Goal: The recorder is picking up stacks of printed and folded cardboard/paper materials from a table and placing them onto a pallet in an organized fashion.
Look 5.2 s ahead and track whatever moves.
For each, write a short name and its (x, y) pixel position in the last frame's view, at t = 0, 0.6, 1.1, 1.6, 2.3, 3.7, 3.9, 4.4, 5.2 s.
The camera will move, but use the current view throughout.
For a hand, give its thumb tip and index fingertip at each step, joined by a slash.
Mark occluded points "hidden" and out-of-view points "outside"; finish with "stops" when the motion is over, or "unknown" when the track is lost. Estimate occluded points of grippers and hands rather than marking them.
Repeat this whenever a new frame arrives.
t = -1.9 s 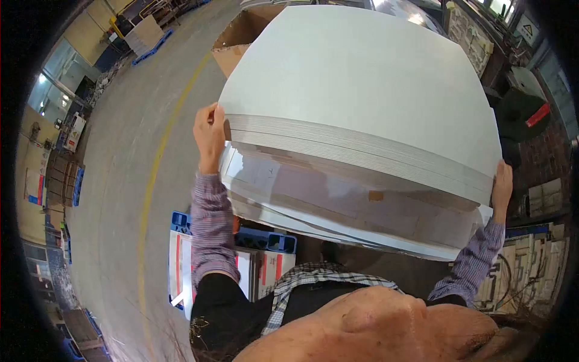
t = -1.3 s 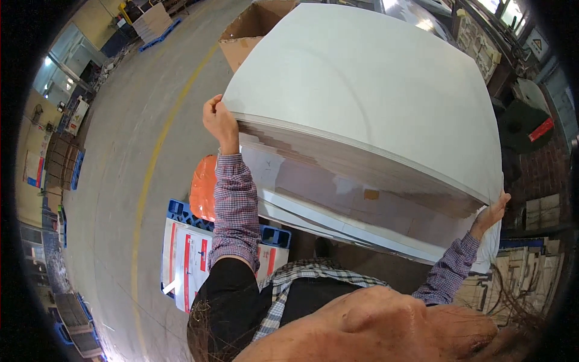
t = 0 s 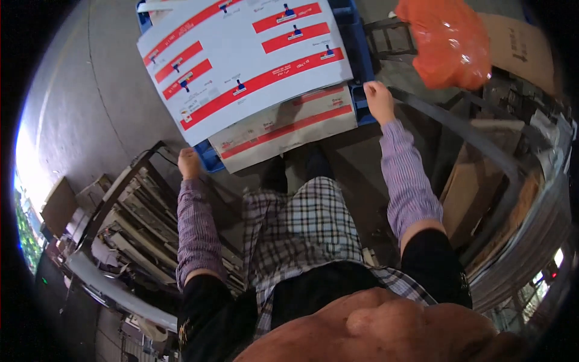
stack of red-striped printed sheets: (242, 59) (236, 60) (223, 68) (232, 68) (225, 63) (250, 77) (248, 79) (211, 95) (199, 102)
left hand: (191, 150)/(191, 149) (232, 164)/(230, 162) (237, 117)/(228, 103) (229, 108)/(227, 97) (207, 61)/(194, 53) (205, 140)/(211, 140) (204, 140)/(210, 141) (204, 145)/(207, 144) (200, 150)/(204, 146)
right hand: (367, 86)/(368, 86) (358, 65)/(369, 71) (367, 43)/(366, 48) (322, 76)/(299, 60) (299, 26)/(295, 10) (335, 114)/(321, 100) (249, 6)/outside (223, 15)/(233, 0) (217, 4)/outside

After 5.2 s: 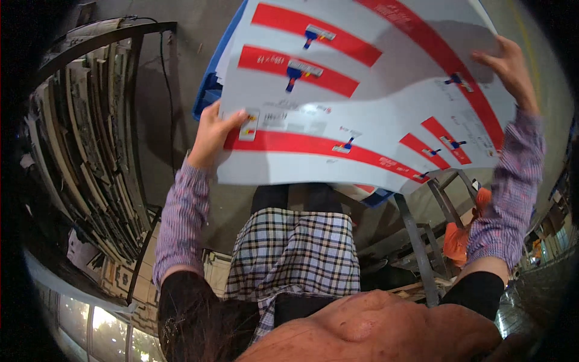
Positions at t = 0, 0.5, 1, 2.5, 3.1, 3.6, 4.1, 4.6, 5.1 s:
stack of red-striped printed sheets: (371, 100) (407, 67) (388, 104) (398, 91) (409, 99) (392, 80) (395, 79) (394, 77) (397, 97)
left hand: (246, 109)/(248, 102) (217, 16)/(198, 21) (409, 23)/(414, 10) (326, 59)/(335, 56) (392, 29)/(398, 11) (385, 39)/(393, 18) outside outside outside
right hand: (477, 53)/(479, 43) (446, 134)/(456, 98) (443, 120)/(447, 98) (398, 140)/(405, 121) (418, 140)/(429, 122) (444, 107)/(447, 105) (456, 128)/(461, 126) (464, 127)/(464, 126) (467, 169)/(457, 173)

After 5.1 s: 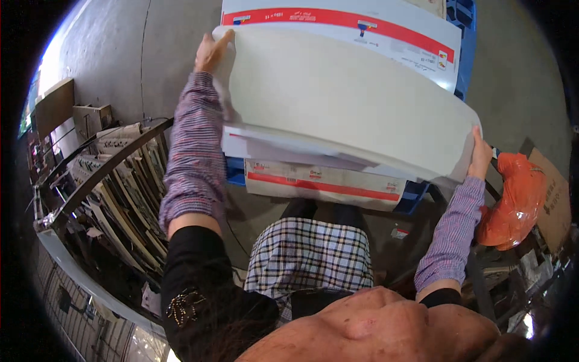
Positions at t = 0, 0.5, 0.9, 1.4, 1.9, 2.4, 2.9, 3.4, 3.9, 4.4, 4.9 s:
stack of red-striped printed sheets: (344, 95) (345, 78) (396, 10) (404, 10) (327, 198) (325, 307) outside outside outside outside outside
left hand: (229, 31)/(216, 39) (220, 30)/(209, 26) outside outside (179, 153)/(181, 168) (184, 213)/(180, 217) unknown
right hand: (476, 125)/(472, 136) (477, 118)/(472, 123) (480, 81)/(474, 84) (481, 78)/(479, 85) (449, 196)/(442, 202) (396, 329)/(388, 332) outside outside outside outside outside

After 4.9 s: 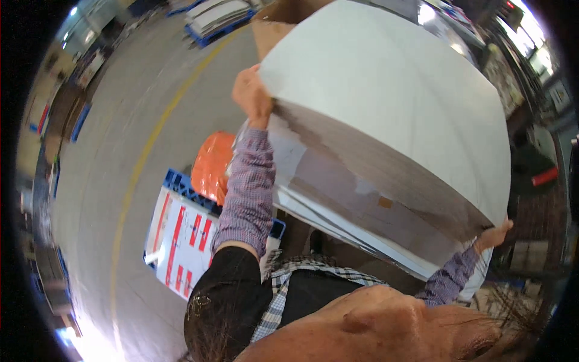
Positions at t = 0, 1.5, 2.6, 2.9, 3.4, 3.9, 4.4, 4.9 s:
dirty red-striped liner sheet: (255, 256) (255, 256) (240, 269) (240, 266) (243, 274) (257, 281) (267, 276) (277, 275)
left hand: (257, 71)/(258, 69) (243, 317)/(241, 322) (238, 303)/(239, 304) (240, 303)/(241, 304) (234, 313)/(234, 313) (249, 320)/(250, 319) (273, 297)/(273, 299) (272, 292)/(277, 291)
right hand: (510, 223)/(503, 210) (278, 208)/(280, 207) (266, 213)/(271, 213) (265, 214)/(269, 213) (275, 233)/(279, 235) (289, 235)/(293, 236) (287, 248)/(292, 245) (288, 246)/(288, 248)

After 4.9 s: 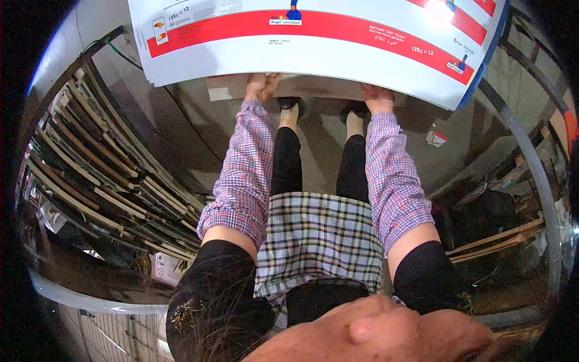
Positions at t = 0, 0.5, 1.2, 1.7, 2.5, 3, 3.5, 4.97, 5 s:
stack of red-striped printed sheets: (312, 20) (312, 20) (312, 20) (312, 20) (312, 20) outside outside outside outside
dirty red-striped liner sheet: (317, 89) (333, 94) (333, 94) (333, 94) (333, 94) hidden hidden hidden hidden
left hand: (267, 68)/(272, 69) (259, 88)/(260, 82) (242, 181)/(241, 181) (244, 161)/(247, 159) (191, 103)/(181, 91) (170, 28)/(154, 35) (182, 37)/(167, 48) (305, 121)/(304, 104) (300, 133)/(300, 114)
right hand: (384, 79)/(376, 72) (411, 147)/(406, 140) (423, 200)/(420, 195) (392, 211)/(389, 206) (454, 145)/(451, 139) (471, 102)/(472, 109) (471, 104)/(474, 112) (461, 146)/(462, 114) (463, 155)/(461, 122)

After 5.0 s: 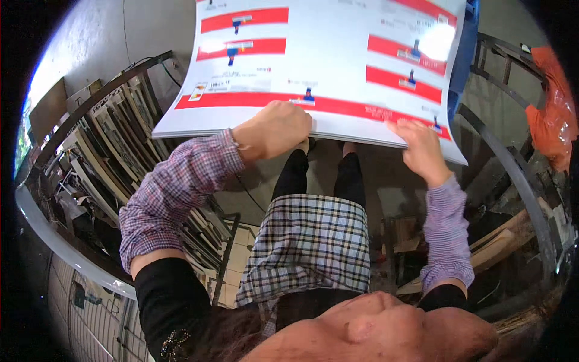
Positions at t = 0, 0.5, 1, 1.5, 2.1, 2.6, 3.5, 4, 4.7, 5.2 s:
stack of red-striped printed sheets: (326, 56) (323, 65) (311, 51) (293, 76) (308, 72) (307, 82) (310, 110) (338, 112) (323, 83) (321, 111)
left hand: (292, 126)/(292, 117) (306, 38)/(291, 18) (236, 41)/(206, 36) (213, 118)/(212, 112) (232, 115)/(234, 115) (234, 135)/(237, 124) (223, 58)/(216, 49) (297, 64)/(294, 60) (222, 56)/(215, 45) (197, 78)/(195, 93)
right hand: (409, 140)/(395, 115) (405, 88)/(414, 70) (400, 83)/(413, 64) (385, 183)/(367, 161) outside outside (351, 156)/(341, 134) (421, 97)/(430, 88) (449, 95)/(452, 91) (475, 139)/(477, 146)

